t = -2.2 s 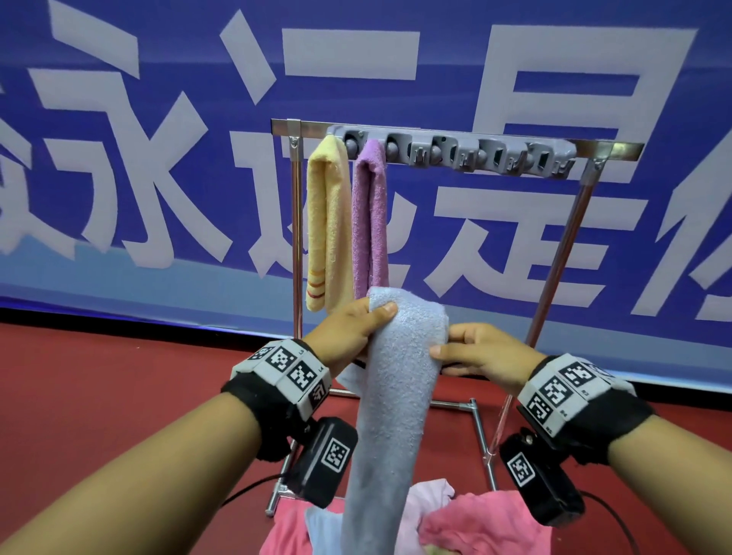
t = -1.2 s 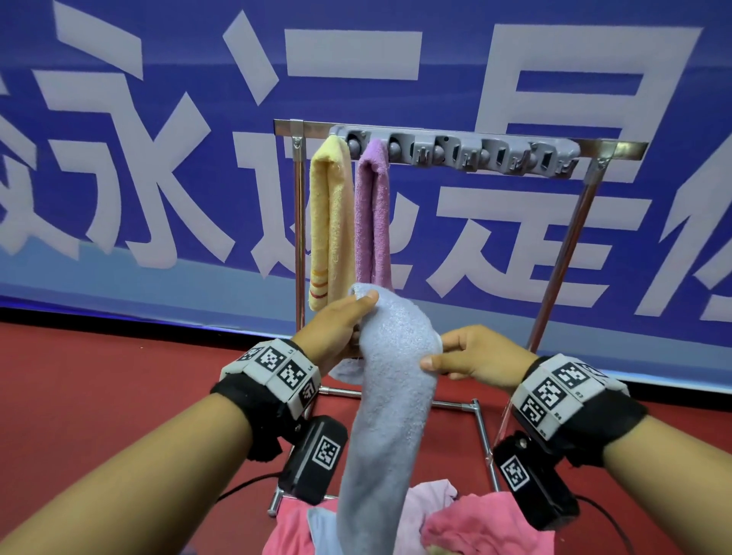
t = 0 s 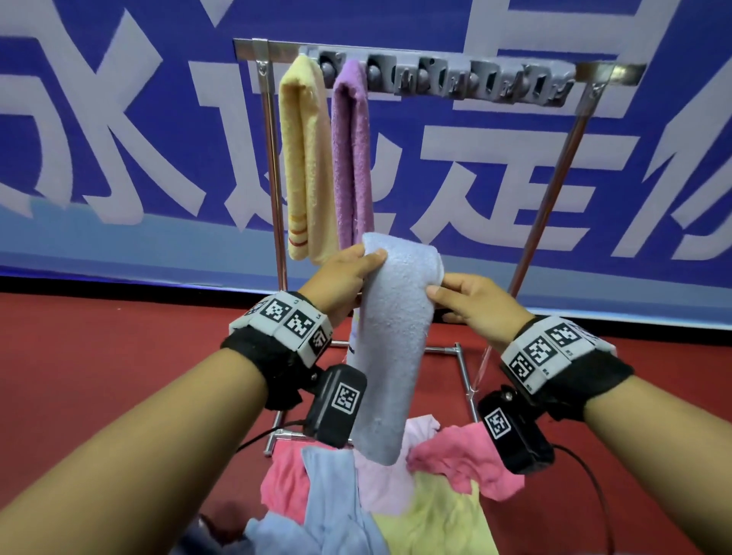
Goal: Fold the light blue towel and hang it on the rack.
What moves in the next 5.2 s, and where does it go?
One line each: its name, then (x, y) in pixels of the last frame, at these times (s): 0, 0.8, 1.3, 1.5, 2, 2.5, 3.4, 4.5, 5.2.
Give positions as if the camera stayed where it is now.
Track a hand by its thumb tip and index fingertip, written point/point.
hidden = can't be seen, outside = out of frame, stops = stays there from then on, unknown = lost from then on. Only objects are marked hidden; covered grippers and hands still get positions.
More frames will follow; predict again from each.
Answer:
pale blue-gray towel with striped end: (391, 338) (376, 352) (391, 373) (384, 368) (391, 350) (380, 362) (398, 368) (408, 365) (386, 377)
left hand: (386, 249)/(397, 249) (383, 288)/(392, 276) (373, 281)/(384, 278) (376, 279)/(390, 274) (373, 285)/(373, 270) (384, 284)/(388, 269) (381, 290)/(379, 268) (392, 301)/(398, 304) (379, 286)/(389, 294)
right hand: (424, 287)/(411, 286) (408, 282)/(424, 287) (414, 306)/(412, 302) (412, 311)/(398, 306) (419, 291)/(412, 291) (407, 298)/(411, 305) (410, 285)/(414, 293) (408, 271)/(425, 283) (395, 293)/(390, 285)

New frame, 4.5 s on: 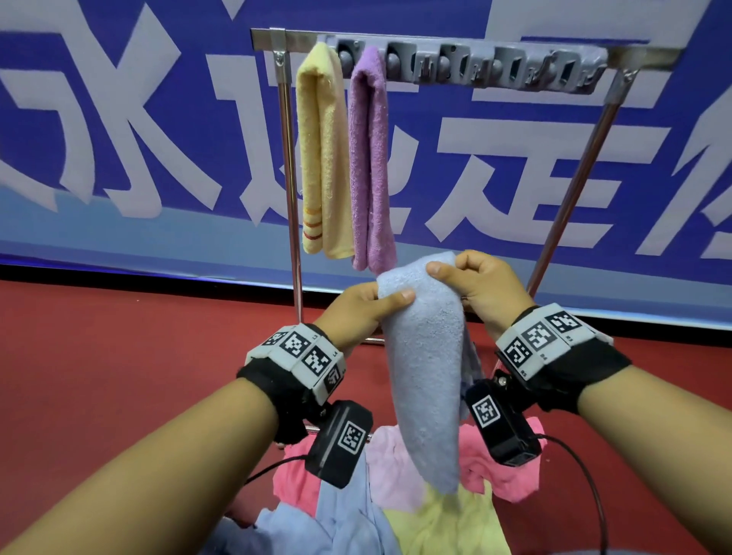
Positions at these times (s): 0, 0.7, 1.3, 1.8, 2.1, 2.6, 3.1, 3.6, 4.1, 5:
pale blue-gray towel with striped end: (426, 360) (403, 372) (404, 350) (413, 360) (412, 342) (413, 301) (421, 312) (432, 344) (449, 319) (443, 281)
left hand: (410, 295)/(415, 298) (398, 279)/(407, 288) (406, 282)/(418, 282) (402, 277)/(412, 278) (411, 252)/(421, 256) (415, 200)/(426, 201) (419, 231)/(427, 225) (403, 321)/(407, 315) (424, 235)/(434, 228) (432, 191)/(435, 194)
right hand: (427, 264)/(445, 277) (414, 287)/(408, 279) (452, 304)/(432, 291) (426, 299)/(455, 302) (426, 325)/(419, 310) (408, 356)/(404, 350) (435, 340)/(429, 318) (427, 252)/(414, 265) (450, 234)/(444, 246) (473, 200)/(463, 197)

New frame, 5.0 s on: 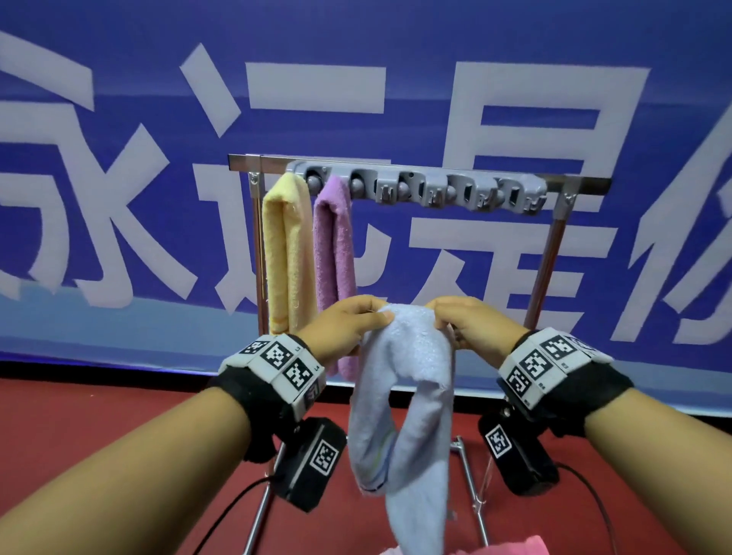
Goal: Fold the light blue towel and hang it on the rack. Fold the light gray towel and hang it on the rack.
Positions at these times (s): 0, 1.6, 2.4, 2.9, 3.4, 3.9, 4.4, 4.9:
pale blue-gray towel with striped end: (409, 406) (381, 255) (383, 254) (375, 266) (374, 295) stops
left hand: (392, 315)/(395, 318) (363, 186)/(368, 188) (362, 269)/(364, 263) (372, 292)/(367, 283) (343, 484)/(334, 473) outside outside outside
right hand: (434, 323)/(424, 320) (413, 204)/(401, 205) (400, 235)/(389, 239) (391, 308)/(392, 286) (394, 513)/(394, 495) outside outside outside

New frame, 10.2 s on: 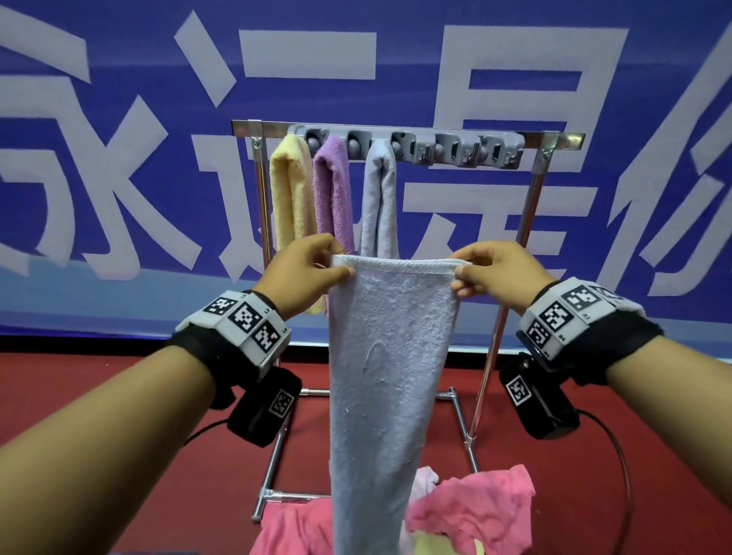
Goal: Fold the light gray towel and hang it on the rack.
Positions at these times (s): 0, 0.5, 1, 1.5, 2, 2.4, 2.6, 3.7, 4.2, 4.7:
plain light blue towel: (383, 400) (378, 406) (375, 393) (374, 397) (375, 420) (379, 422) (387, 415) (376, 393) (380, 394) (393, 389)
left hand: (353, 267)/(340, 270) (342, 262)/(321, 269) (333, 279)/(329, 270) (333, 293)/(320, 293) (380, 318)/(372, 315) (382, 335)/(388, 314) (362, 320)/(368, 294) (376, 271)/(367, 271) (382, 277)/(384, 279) (388, 264)/(392, 265)
right hand: (457, 271)/(446, 264) (438, 268)/(436, 272) (446, 264)/(438, 272) (422, 285)/(426, 293) (386, 316)/(387, 317) (382, 325)/(382, 317) (405, 318)/(393, 307) (413, 281)/(406, 267) (413, 278)/(395, 259) (414, 329)/(399, 306)

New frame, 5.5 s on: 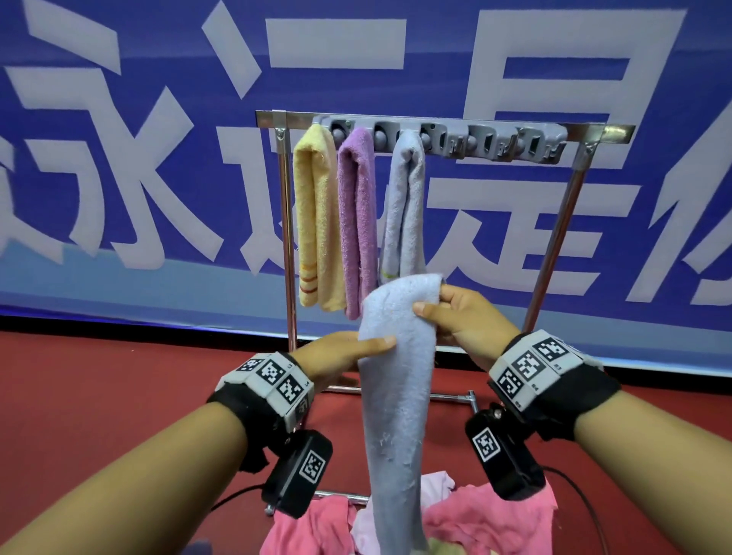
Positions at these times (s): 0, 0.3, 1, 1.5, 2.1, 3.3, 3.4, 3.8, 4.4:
plain light blue towel: (397, 400) (397, 403) (403, 414) (410, 395) (395, 411) (398, 401) (401, 396) (417, 402) (454, 400)
left hand: (394, 332)/(405, 346) (396, 311)/(410, 315) (386, 292)/(393, 302) (399, 335)/(408, 339) (391, 298)/(409, 298) (397, 288)/(414, 289) (392, 285)/(408, 284) (364, 313)/(363, 357) (452, 310)/(463, 314)
right hand: (415, 307)/(404, 297) (426, 306)/(415, 294) (412, 345)/(408, 349) (438, 289)/(421, 288) (421, 336)/(412, 336) (422, 339)/(413, 326) (422, 338)/(413, 336) (428, 318)/(414, 318) (472, 322)/(450, 329)

